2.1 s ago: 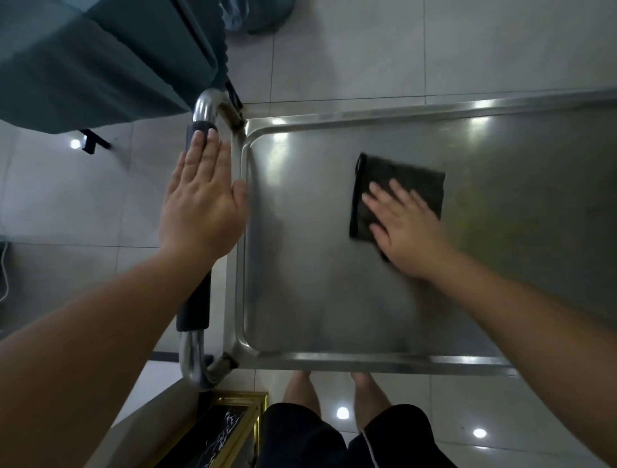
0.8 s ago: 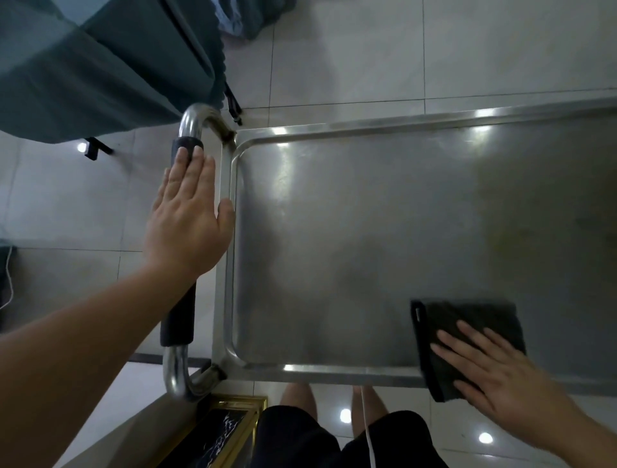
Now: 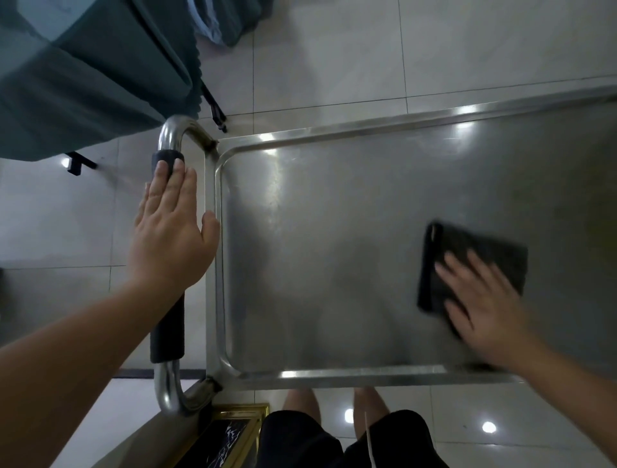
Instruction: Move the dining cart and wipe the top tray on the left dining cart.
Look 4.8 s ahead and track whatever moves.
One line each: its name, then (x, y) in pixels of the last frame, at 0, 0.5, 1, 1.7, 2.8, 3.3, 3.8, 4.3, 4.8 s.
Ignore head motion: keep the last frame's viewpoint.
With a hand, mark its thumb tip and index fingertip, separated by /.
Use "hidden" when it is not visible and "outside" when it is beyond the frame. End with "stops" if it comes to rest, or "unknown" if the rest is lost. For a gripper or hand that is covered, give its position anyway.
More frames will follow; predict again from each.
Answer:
dark folded cleaning cloth: (470, 273) (326, 355) (395, 330) (256, 294) (321, 226) (372, 193) (377, 161) (309, 159) (367, 132)
stainless steel dining cart: (439, 246) (427, 248) (435, 250) (411, 254) (401, 250) (394, 242) (400, 236) (377, 234) (381, 235)
left hand: (207, 207)/(183, 164) (205, 206)/(183, 164) (205, 206)/(186, 164) (206, 201)/(188, 164) (202, 199)/(191, 164) stops
right hand: (448, 299)/(442, 267) (299, 388)/(298, 346) (367, 355)/(371, 317) (230, 321)/(227, 285) (297, 250)/(299, 217) (337, 196)/(362, 173) (350, 177)/(358, 148) (275, 167)/(295, 140) (335, 142)/(353, 113)

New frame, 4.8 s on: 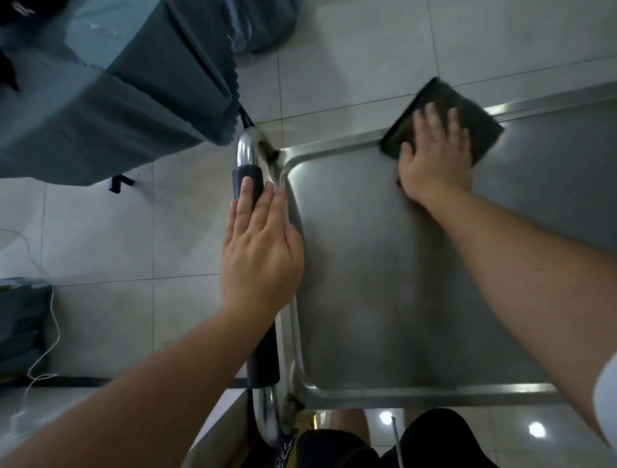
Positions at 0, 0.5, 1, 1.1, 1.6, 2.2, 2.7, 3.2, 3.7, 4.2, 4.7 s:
dark folded cleaning cloth: (441, 133) (322, 292) (613, 327) outside outside (607, 326) outside outside outside (561, 192) outside
stainless steel dining cart: (496, 251) (525, 259) (540, 271) (543, 274) (571, 261) (539, 239) (533, 229) (534, 232) (530, 233) stops
left hand: (285, 219)/(274, 182) (283, 214)/(274, 183) (288, 214)/(278, 175) (291, 218)/(282, 176) (417, 296)/(415, 258) (496, 244)/(471, 208) (495, 244)/(467, 209) (491, 245)/(465, 209) (494, 245)/(467, 209) (489, 244)/(466, 208) (488, 245)/(465, 209)
right hand: (405, 146)/(422, 114) (304, 326)/(294, 291) (574, 353)/(570, 310) (583, 348)/(585, 303) (576, 343)/(577, 300) (562, 330)/(579, 285) outside outside outside (547, 216)/(521, 177) outside

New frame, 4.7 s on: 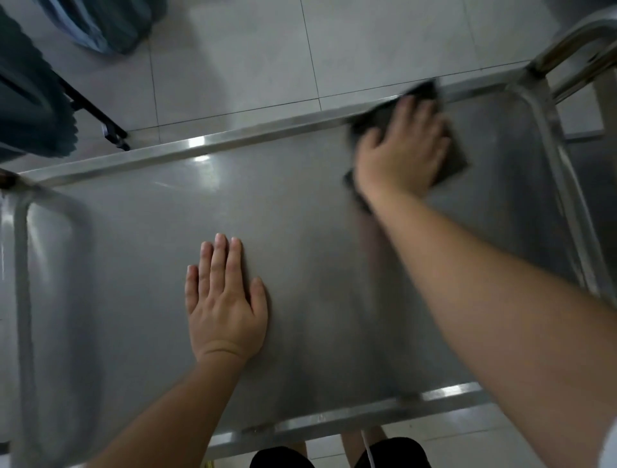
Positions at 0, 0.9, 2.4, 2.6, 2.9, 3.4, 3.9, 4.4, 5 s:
dark folded cleaning cloth: (407, 143) (521, 195) (434, 258) (393, 148) (383, 196) (336, 255) (297, 221) (298, 403) (263, 467)
stainless steel dining cart: (294, 261) (302, 258) (298, 262) (301, 264) (300, 259) (299, 263) (301, 261) (300, 261) (314, 253)
left hand: (251, 278)/(226, 240) (255, 277)/(229, 237) (253, 280)/(226, 240) (253, 279)/(227, 238) (253, 279)/(227, 239) (254, 281)/(227, 241) (256, 283)/(228, 241) (257, 282)/(230, 239) (176, 403)/(174, 356)
right hand: (376, 133)/(411, 101) (504, 199)/(515, 160) (399, 276)/(403, 227) (361, 163)/(364, 118) (348, 211)/(359, 163) (307, 271)/(307, 224) (260, 247)/(268, 197) (264, 459)/(261, 380) outside/(250, 453)

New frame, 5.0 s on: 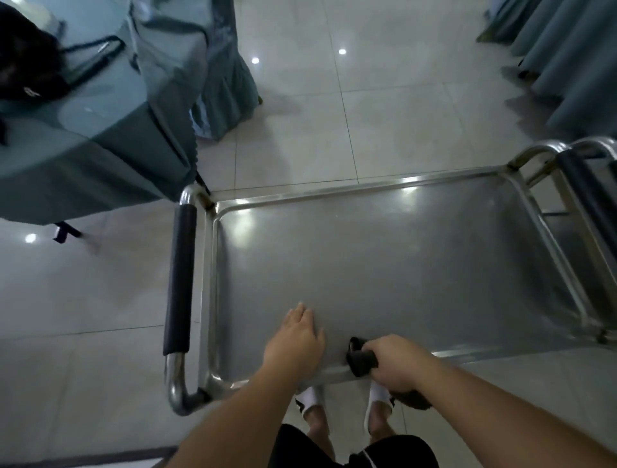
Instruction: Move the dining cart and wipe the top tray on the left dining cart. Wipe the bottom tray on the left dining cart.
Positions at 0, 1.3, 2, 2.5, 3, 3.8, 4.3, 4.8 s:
dark folded cleaning cloth: (376, 369) outside outside outside (288, 409) (276, 355) (335, 334) (279, 317)
stainless steel dining cart: (386, 265) (386, 265) (386, 265) (386, 265) (386, 265) (350, 302) (348, 304) (342, 304)
left hand: (321, 326)/(310, 307) outside outside outside/(267, 464) (246, 401)/(223, 394) (229, 369)/(227, 376) (230, 372)/(227, 379) (231, 373)/(228, 382)
right hand: (377, 369)/(364, 365) outside outside outside (284, 414)/(275, 400) (257, 371)/(257, 346) (314, 332)/(322, 315) (259, 324)/(262, 306)

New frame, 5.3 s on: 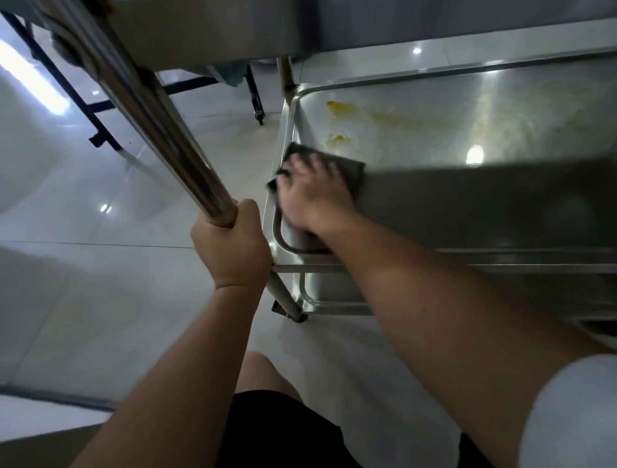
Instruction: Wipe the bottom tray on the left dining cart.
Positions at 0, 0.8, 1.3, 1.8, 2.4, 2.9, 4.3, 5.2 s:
dark folded cleaning cloth: (316, 179) (489, 211) (441, 212) outside (612, 174) (526, 188) outside outside
stainless steel dining cart: (472, 159) (501, 153) (507, 149) (477, 140) (465, 144) (459, 151) (447, 158) (453, 159)
left hand: (244, 207)/(236, 227) (247, 210)/(246, 222) (246, 211)/(231, 216) (462, 236)/(445, 197) (500, 200)/(476, 177) (491, 209)/(464, 194) (504, 217)/(471, 197) (506, 217)/(469, 193)
right hand: (284, 173)/(290, 159) (441, 208)/(444, 187) (398, 225)/(391, 201) outside (578, 168)/(569, 153) (499, 188)/(472, 175) outside outside

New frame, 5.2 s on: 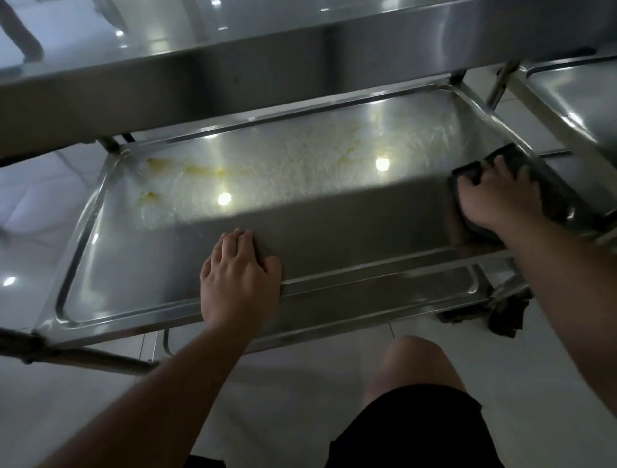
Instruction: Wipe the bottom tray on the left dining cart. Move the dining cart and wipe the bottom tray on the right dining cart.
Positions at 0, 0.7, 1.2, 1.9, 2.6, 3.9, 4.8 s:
dark folded cleaning cloth: (506, 193) (441, 170) (514, 223) (422, 242) (271, 463) hidden outside
stainless steel dining cart: (308, 188) (309, 182) (304, 187) (326, 187) (322, 172) stops
left hand: (269, 255)/(251, 235) (262, 251)/(248, 236) (267, 246)/(247, 234) (269, 249)/(243, 224) (82, 451)/(123, 382) unknown
right hand: (461, 177)/(481, 166) (397, 171)/(424, 150) (479, 221)/(508, 208) (388, 240)/(403, 232) (236, 436)/(275, 466) unknown

